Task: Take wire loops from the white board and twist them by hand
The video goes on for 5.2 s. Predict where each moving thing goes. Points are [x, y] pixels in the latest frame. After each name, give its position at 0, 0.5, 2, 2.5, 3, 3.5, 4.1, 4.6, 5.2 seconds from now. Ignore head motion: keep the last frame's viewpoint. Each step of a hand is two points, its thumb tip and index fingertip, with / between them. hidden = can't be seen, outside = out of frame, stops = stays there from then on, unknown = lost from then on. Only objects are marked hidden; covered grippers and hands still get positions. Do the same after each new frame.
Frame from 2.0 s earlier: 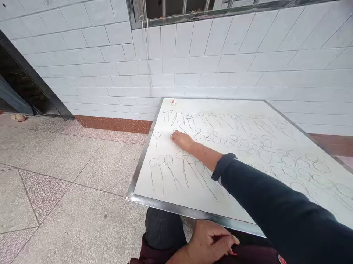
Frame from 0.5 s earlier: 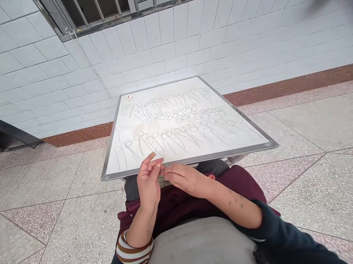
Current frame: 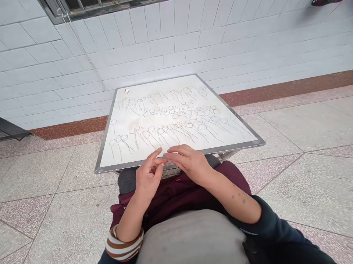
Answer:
thin wire loop: [165, 158] [160, 153] [151, 153] [152, 152] [148, 154] [144, 154] [142, 154] [140, 155] [144, 157]
left hand: [163, 165]/[161, 150] [159, 161]/[153, 147] [154, 157]/[144, 148] [155, 157]/[146, 149] [151, 156]/[141, 148] [148, 155]/[138, 148] [145, 155]/[135, 147] [141, 153]/[131, 146] [144, 154]/[134, 145]
right hand: [172, 160]/[165, 157] [172, 159]/[167, 159] [160, 168]/[159, 166] [163, 165]/[158, 164] [161, 168]/[158, 169] [162, 172]/[155, 170] [163, 174]/[154, 172] [163, 171]/[156, 172] [161, 176]/[159, 181]

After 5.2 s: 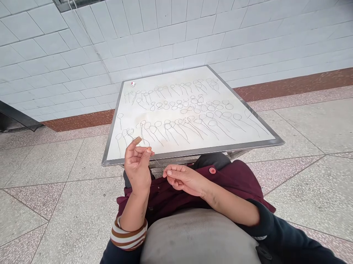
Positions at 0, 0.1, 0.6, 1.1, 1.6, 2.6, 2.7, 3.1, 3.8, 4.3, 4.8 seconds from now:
thin wire loop: [150, 152] [150, 152] [152, 153] [151, 152] [152, 153] [154, 149] [154, 149] [183, 164] [183, 162] [188, 162] [190, 160]
left hand: [150, 149]/[140, 139] [150, 149]/[140, 139] [153, 149]/[144, 140] [149, 148]/[137, 139] [150, 147]/[138, 138] [153, 142]/[142, 135] [153, 143]/[141, 135] [183, 158]/[169, 139] [184, 158]/[173, 142] [190, 163]/[179, 145] [191, 165]/[182, 146]
right hand: [167, 172]/[165, 177] [166, 172]/[164, 176] [166, 175]/[166, 177] [167, 170]/[167, 172] [169, 171]/[168, 175] [174, 185]/[176, 191] [180, 184]/[184, 192] [185, 153]/[182, 154] [188, 152]/[187, 152] [188, 154]/[185, 149] [191, 151]/[193, 149]

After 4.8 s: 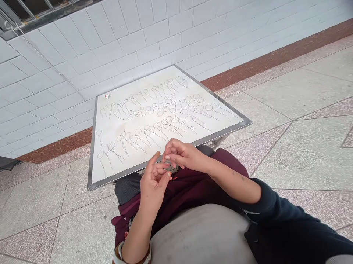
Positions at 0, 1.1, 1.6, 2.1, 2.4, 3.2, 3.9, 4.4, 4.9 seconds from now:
thin wire loop: [168, 166] [162, 170] [163, 171] [161, 167] [160, 168] [158, 165] [155, 165] [153, 164] [152, 172]
left hand: [170, 171]/[159, 153] [164, 169]/[155, 155] [164, 170]/[155, 155] [161, 169]/[152, 156] [162, 169]/[153, 155] [160, 170]/[151, 155] [156, 168]/[143, 154] [152, 168]/[139, 156] [150, 165]/[143, 155]
right hand: [166, 157]/[168, 155] [164, 168]/[164, 172] [163, 167]/[163, 172] [159, 167]/[152, 163] [158, 165]/[153, 164] [161, 163]/[154, 160] [159, 155]/[153, 155] [157, 161]/[153, 159] [151, 179]/[152, 179]

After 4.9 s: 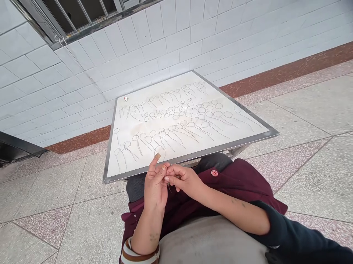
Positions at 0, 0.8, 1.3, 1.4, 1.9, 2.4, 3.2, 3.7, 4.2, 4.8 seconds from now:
thin wire loop: [166, 172] [162, 167] [154, 165] [152, 165] [140, 165] [145, 173] [127, 136] [126, 135] [122, 133] [122, 133]
left hand: [166, 165]/[158, 155] [160, 164]/[151, 154] [153, 164]/[141, 155] [151, 164]/[140, 155] [138, 164]/[128, 160] [139, 166]/[134, 161] [163, 175]/[169, 177] [171, 179]/[173, 178] stops
right hand: [165, 179]/[165, 179] [167, 176]/[168, 182] [166, 181]/[167, 186] [166, 183]/[168, 187] [167, 181]/[167, 187] [156, 182]/[158, 184] [136, 143]/[137, 144] [127, 139]/[130, 138] [132, 146]/[133, 148] [147, 125]/[148, 123]

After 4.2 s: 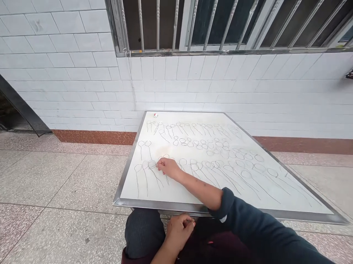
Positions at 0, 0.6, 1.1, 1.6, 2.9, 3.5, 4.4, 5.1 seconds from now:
thin wire loop: [176, 141] [177, 143] [177, 142] [180, 144] outside [264, 250] [258, 235] [248, 230]
left hand: [193, 224]/[195, 225] [194, 224]/[195, 227] [194, 224]/[195, 225] [196, 223]/[195, 230] [251, 255]/[225, 220] [231, 234]/[214, 210] [231, 228]/[214, 204] [228, 223]/[210, 205]
right hand: [158, 165]/[158, 168] [176, 147]/[177, 145] [175, 147]/[176, 144] [178, 146]/[178, 144] [266, 263]/[257, 245] [235, 242]/[234, 243] [231, 227]/[230, 233] [226, 230]/[222, 229]

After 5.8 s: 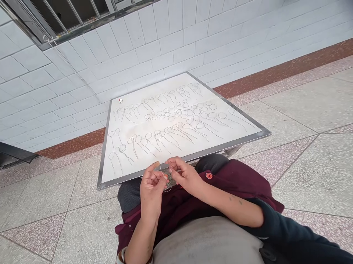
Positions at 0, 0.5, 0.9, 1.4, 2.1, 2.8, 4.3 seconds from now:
thin wire loop: [166, 177] [166, 177] [168, 186] [170, 183] [167, 169] [167, 179] [151, 170]
left hand: [166, 174]/[158, 164] [166, 180]/[161, 162] [172, 184]/[165, 163] [174, 190]/[170, 165] [163, 167]/[155, 154] [164, 173]/[155, 161] [144, 169]/[129, 162]
right hand: [170, 171]/[166, 166] [184, 165]/[176, 167] [180, 171]/[168, 174] [177, 183]/[176, 186] [171, 167]/[171, 170] [177, 190]/[170, 190] [172, 172]/[169, 171]

